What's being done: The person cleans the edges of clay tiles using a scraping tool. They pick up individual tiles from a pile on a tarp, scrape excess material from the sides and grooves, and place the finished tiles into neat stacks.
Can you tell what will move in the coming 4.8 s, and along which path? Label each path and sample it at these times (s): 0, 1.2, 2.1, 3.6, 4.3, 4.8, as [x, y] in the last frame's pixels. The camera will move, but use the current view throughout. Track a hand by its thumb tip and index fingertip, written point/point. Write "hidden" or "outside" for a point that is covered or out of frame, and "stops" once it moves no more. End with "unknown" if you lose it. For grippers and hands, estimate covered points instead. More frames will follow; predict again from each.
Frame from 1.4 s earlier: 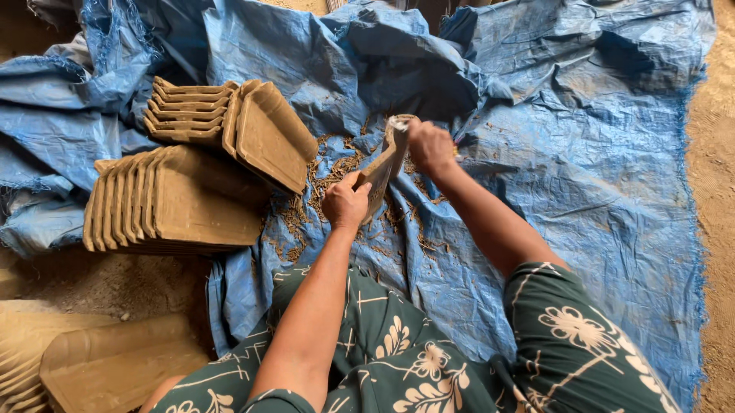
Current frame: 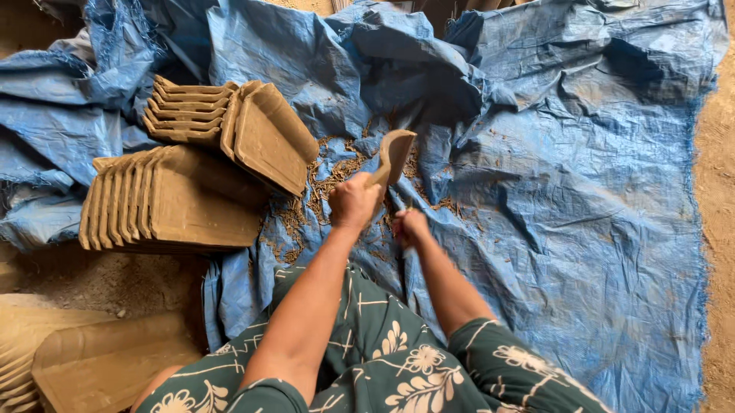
metal scraping knife with pink handle: [401, 218] [307, 83] [241, 129] [417, 160] [419, 147] [458, 133]
curved clay roof tile: [387, 169] [314, 145] [266, 127] [284, 136] stops
curved clay roof tile: [117, 364] [117, 364] [120, 345] [414, 176] [417, 177] [423, 177]
left hand: [378, 191]/[372, 183] [98, 275]/[84, 262] [73, 358]/[67, 338] [400, 174]/[392, 149] [407, 176]/[397, 156] [409, 179]/[399, 160]
right hand: [401, 211]/[394, 220] [308, 96]/[317, 106] [230, 170]/[239, 117] [425, 162]/[426, 164] [442, 157]/[441, 155] [466, 145]/[467, 142]

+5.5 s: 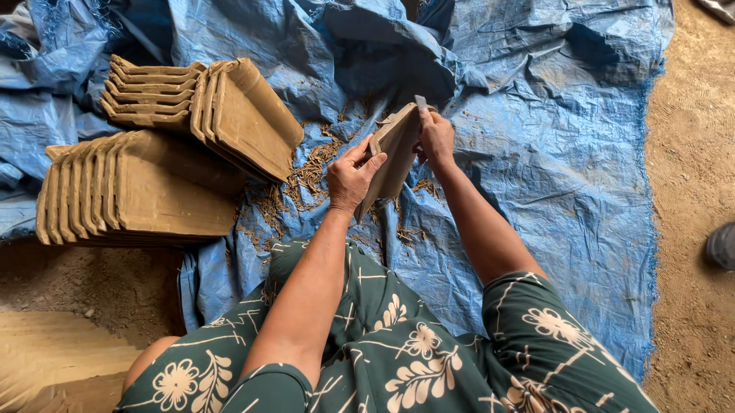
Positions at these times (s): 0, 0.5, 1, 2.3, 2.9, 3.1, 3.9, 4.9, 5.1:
metal scraping knife with pink handle: [423, 108] [386, 142] [382, 137] hidden hidden hidden [399, 170] [387, 189] [386, 187]
curved clay roof tile: [390, 156] [395, 152] [397, 157] [340, 175] [345, 177] [343, 172] [337, 181] [342, 180] [344, 174]
left hand: [385, 156]/[371, 135] [382, 151]/[370, 133] [384, 150]/[372, 134] [376, 167]/[359, 146] [386, 167]/[364, 154] [384, 168]/[361, 156] [380, 173]/[356, 158] [378, 158]/[358, 154] [377, 155]/[358, 153]
right hand: [420, 111]/[415, 129] [389, 140]/[390, 162] [400, 141]/[404, 138] unknown

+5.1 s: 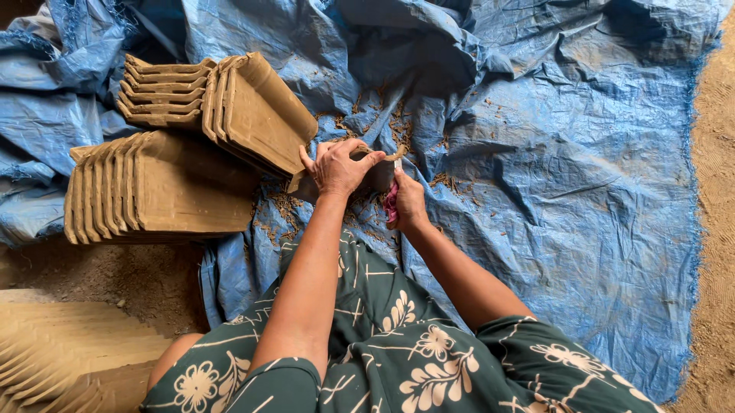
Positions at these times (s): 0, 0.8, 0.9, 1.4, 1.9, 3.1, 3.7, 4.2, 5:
metal scraping knife with pink handle: [395, 184] [422, 166] [431, 179] [409, 171] [413, 174] [366, 148] [435, 176] [405, 190] [404, 208]
curved clay roof tile: [350, 172] [355, 178] [348, 179] [345, 168] [347, 168] [353, 164] [358, 165] [357, 158] [358, 186]
left hand: [384, 152]/[365, 149] [354, 165]/[358, 160] [346, 163]/[355, 158] [310, 157]/[335, 152] [307, 153]/[332, 150] [361, 153]/[336, 145] [361, 158]/[337, 146] [356, 145]/[329, 140] [333, 168]/[327, 164]
right hand: [392, 160]/[389, 180] [429, 174]/[428, 176] [433, 178]/[437, 182] [411, 178]/[416, 178] [416, 181]/[421, 182] [370, 147]/[368, 165] [431, 182]/[435, 182] [409, 183]/[413, 180] [396, 214]/[403, 218]

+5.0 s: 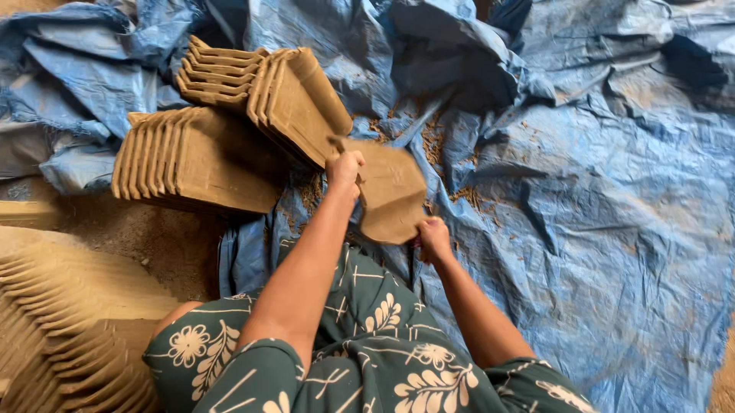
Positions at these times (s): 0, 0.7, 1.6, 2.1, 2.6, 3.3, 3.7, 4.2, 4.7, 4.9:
metal scraping knife with pink handle: [426, 218] [451, 168] [385, 190] [474, 175] [470, 198] [448, 157] [430, 124] [428, 145] [456, 115] [454, 113]
curved clay roof tile: [385, 189] [423, 177] [434, 176] [399, 181] [391, 177] [397, 166] [408, 160] [420, 159] [430, 154] [432, 152]
left hand: [364, 168]/[359, 164] [385, 192]/[403, 175] [395, 198]/[407, 181] [365, 177]/[361, 168] [353, 168]/[347, 162] [357, 165]/[360, 141] [395, 165]/[393, 149] [404, 166]/[404, 153] [409, 172]/[406, 158] [415, 176]/[413, 161]
right hand: [417, 223]/[423, 228] [463, 184]/[461, 181] [385, 177]/[386, 196] [468, 183]/[472, 186] [468, 203]/[470, 206] [377, 140]/[379, 143] [424, 139]/[439, 138] [447, 151]/[453, 153] [462, 131]/[463, 134] [464, 127]/[464, 132]

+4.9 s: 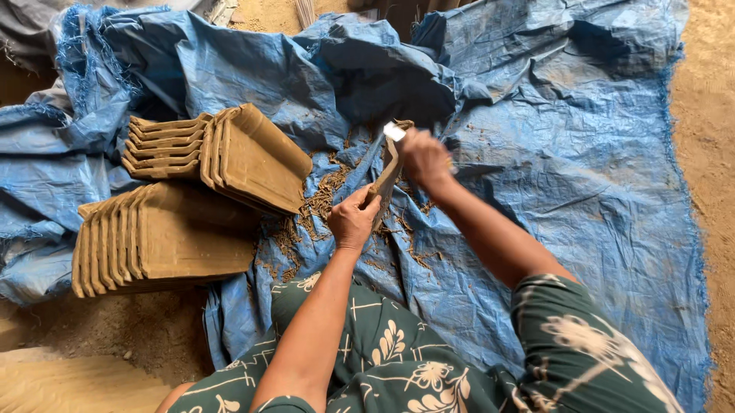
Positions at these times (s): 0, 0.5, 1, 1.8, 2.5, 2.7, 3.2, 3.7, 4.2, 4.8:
metal scraping knife with pink handle: [397, 133] [441, 122] [391, 148] [434, 198] [285, 113] [274, 122] [248, 151] [318, 181] [335, 238] outside
curved clay roof tile: [386, 174] [388, 174] [383, 175] [369, 169] [288, 171] [277, 168] [262, 160] stops
left hand: [376, 200]/[370, 187] [375, 200]/[369, 186] [372, 197]/[364, 184] [314, 170]/[306, 169] [283, 174]/[296, 173] [273, 192]/[266, 177] [210, 240]/[215, 230] outside outside outside
right hand: [410, 144]/[411, 148] [435, 132]/[443, 133] [391, 148]/[396, 164] [424, 192]/[414, 198] [281, 132]/[286, 126] [267, 136]/[276, 135] [242, 149]/[255, 159] [305, 180]/[323, 191] [325, 241]/[333, 246] outside

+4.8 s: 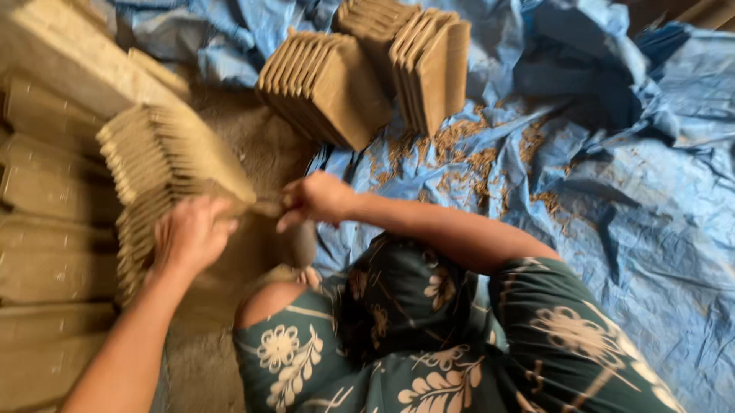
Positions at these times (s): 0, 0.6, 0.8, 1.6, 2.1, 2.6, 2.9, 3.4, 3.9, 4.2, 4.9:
metal scraping knife with pink handle: [273, 204] [439, 119] [476, 149] [513, 152] [512, 155] [562, 145] [579, 145] [562, 141] [502, 157] [499, 151] [545, 196]
curved clay roof tile: [247, 239] [418, 172] [453, 180] [513, 171] [527, 172] [537, 166] [542, 168] [536, 171] [526, 165] [529, 163] [471, 180]
left hand: [231, 229]/[230, 213] [393, 149]/[407, 137] [434, 169]/[446, 155] [490, 167]/[491, 143] [515, 167]/[510, 143] [522, 170]/[520, 147] [523, 173]/[522, 150] [524, 172]/[520, 145] [507, 160]/[501, 138] [506, 158]/[501, 139] [466, 169]/[474, 157]
right hand: [283, 227]/[298, 215] [442, 136]/[454, 136] [480, 158]/[485, 154] [529, 166]/[532, 162] [540, 169]/[537, 162] [575, 166]/[573, 163] [587, 164]/[583, 162] [563, 145]/[547, 159] [504, 157]/[499, 182] [516, 162]/[516, 162] [544, 203]/[544, 208]

